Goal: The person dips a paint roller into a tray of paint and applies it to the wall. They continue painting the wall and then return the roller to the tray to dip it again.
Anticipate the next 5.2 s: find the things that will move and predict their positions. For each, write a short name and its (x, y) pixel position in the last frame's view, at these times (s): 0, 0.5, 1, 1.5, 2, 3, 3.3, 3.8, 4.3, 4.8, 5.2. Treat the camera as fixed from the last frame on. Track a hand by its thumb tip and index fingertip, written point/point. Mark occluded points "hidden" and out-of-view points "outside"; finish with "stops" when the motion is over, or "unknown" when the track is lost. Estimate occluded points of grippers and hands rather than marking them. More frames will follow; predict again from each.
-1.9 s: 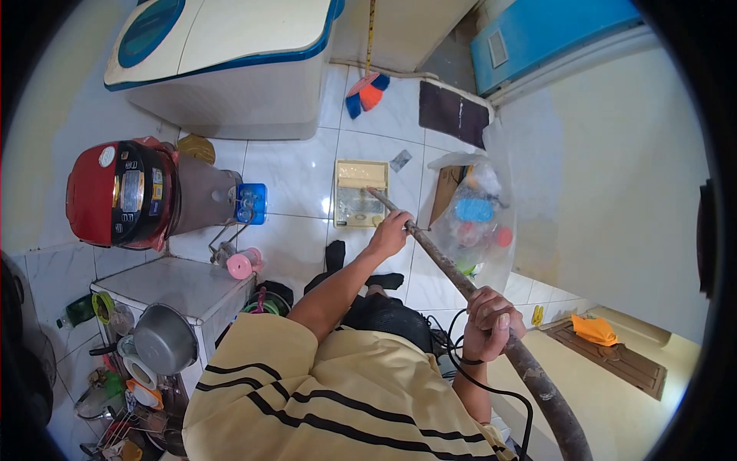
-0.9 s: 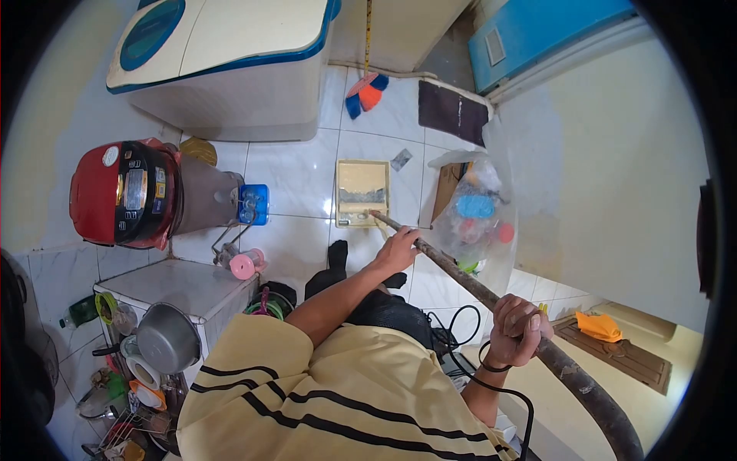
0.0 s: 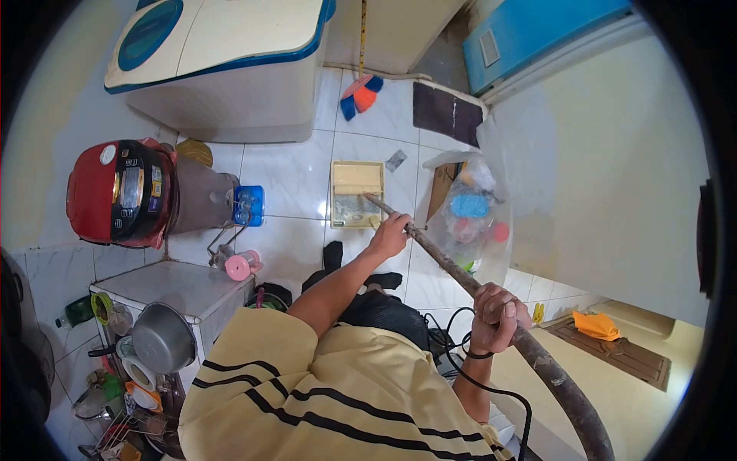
paint roller on long wooden pole: (428, 245) (432, 256) (430, 241) (432, 253) (433, 245) (439, 251) (433, 254) (437, 251) (432, 251) (439, 257) (440, 247)
left hand: (407, 235)/(410, 223) (411, 249)/(413, 236) (406, 231)/(410, 220) (410, 247)/(412, 233) (411, 235)/(414, 223) (414, 243)/(418, 231) (411, 247)/(413, 235) (414, 243)/(416, 230) (412, 244)/(414, 230) (416, 249)/(417, 236) (416, 239)/(418, 227)
right hand: (511, 306)/(497, 322) (528, 312)/(512, 329) (511, 301)/(501, 317) (527, 309)/(512, 325) (527, 311)/(512, 326) (540, 319)/(525, 332) (526, 312)/(515, 326) (535, 319)/(521, 333) (521, 311)/(510, 325) (536, 318)/(524, 331) (535, 305)/(522, 317)

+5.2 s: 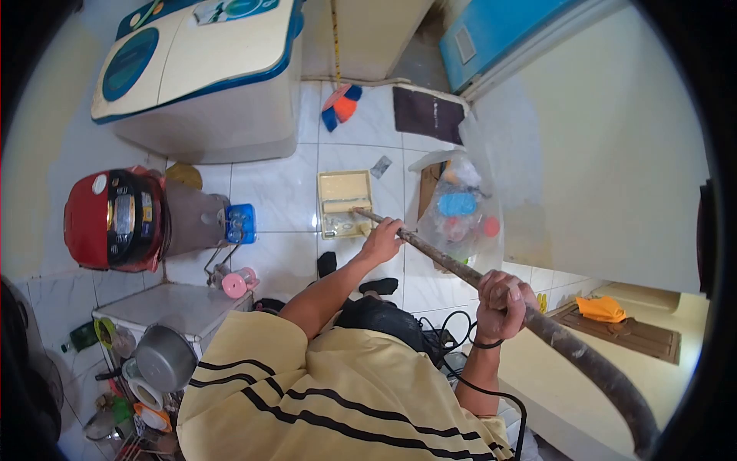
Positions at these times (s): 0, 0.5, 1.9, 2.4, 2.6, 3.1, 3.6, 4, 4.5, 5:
paint roller on long wooden pole: (423, 245) (575, 238) (667, 236) (663, 189) (660, 174) (642, 156) (600, 176) (592, 182) (655, 166) (639, 167)
left hand: (402, 241)/(402, 229) (516, 226)/(520, 208) (653, 233)/(654, 225) (649, 194)/(650, 189) (647, 180)/(648, 176) (617, 170)/(616, 165) (568, 188)/(567, 182) (559, 192)/(558, 186) (631, 178)/(630, 175) (608, 180)/(607, 176)

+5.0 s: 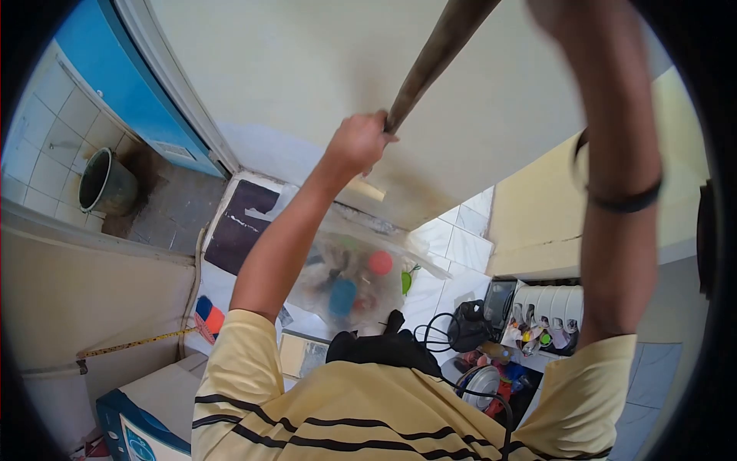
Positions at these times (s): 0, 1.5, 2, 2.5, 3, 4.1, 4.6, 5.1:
paint roller on long wooden pole: (401, 108) hidden outside (359, 458) outside outside outside outside

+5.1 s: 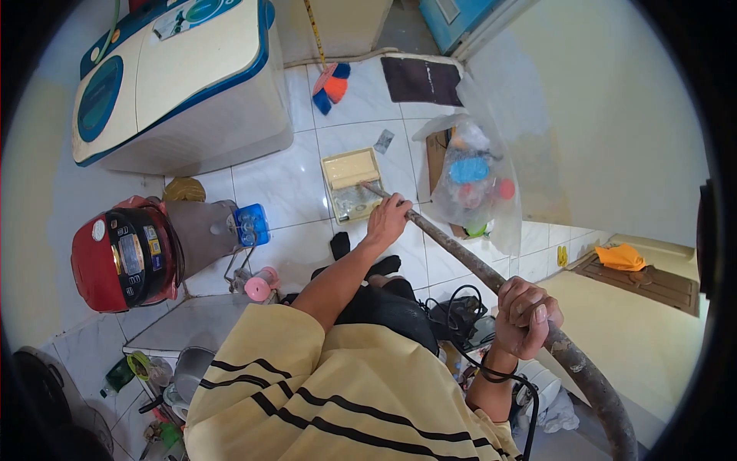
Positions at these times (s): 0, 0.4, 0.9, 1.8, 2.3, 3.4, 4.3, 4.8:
paint roller on long wooden pole: (430, 228) (428, 228) (432, 228) (443, 227) (440, 234) (440, 227) (443, 237) (486, 222)
left hand: (405, 217)/(409, 209) (402, 216)/(409, 206) (407, 216)/(411, 208) (412, 218)/(419, 208) (410, 226)/(416, 217) (411, 218)/(415, 210) (415, 230)/(417, 222) (440, 211)/(444, 200)
right hand: (541, 311)/(528, 323) (539, 310)/(527, 322) (552, 312)/(538, 326) (568, 307)/(558, 321) (561, 309)/(549, 321) (560, 298)/(550, 312) (568, 309)/(560, 320) (641, 287)/(621, 307)

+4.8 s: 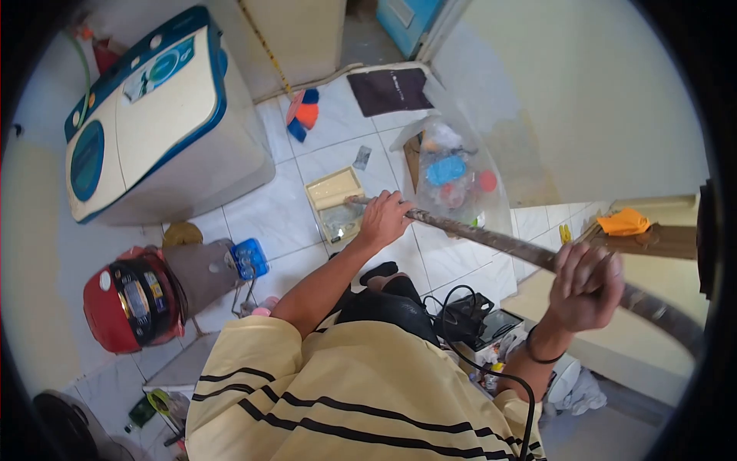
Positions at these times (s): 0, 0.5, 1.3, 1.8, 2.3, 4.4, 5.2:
paint roller on long wooden pole: (440, 224) (604, 150) (643, 84) (616, 47) (603, 34) hidden outside
left hand: (407, 220)/(409, 208) (543, 151)/(549, 128) (626, 89)/(627, 79) (614, 57)/(616, 50) (601, 47)/(602, 43) unknown

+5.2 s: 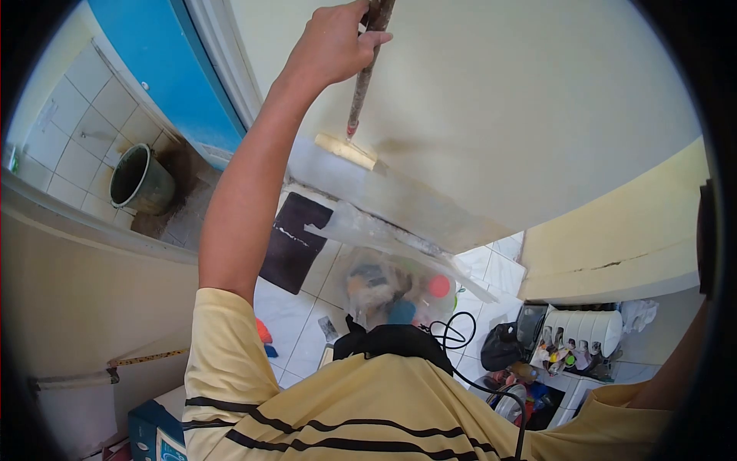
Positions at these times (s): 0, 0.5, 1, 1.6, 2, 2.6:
paint roller on long wooden pole: (377, 23) (352, 79) (341, 106) (346, 105) (363, 52) (362, 62)

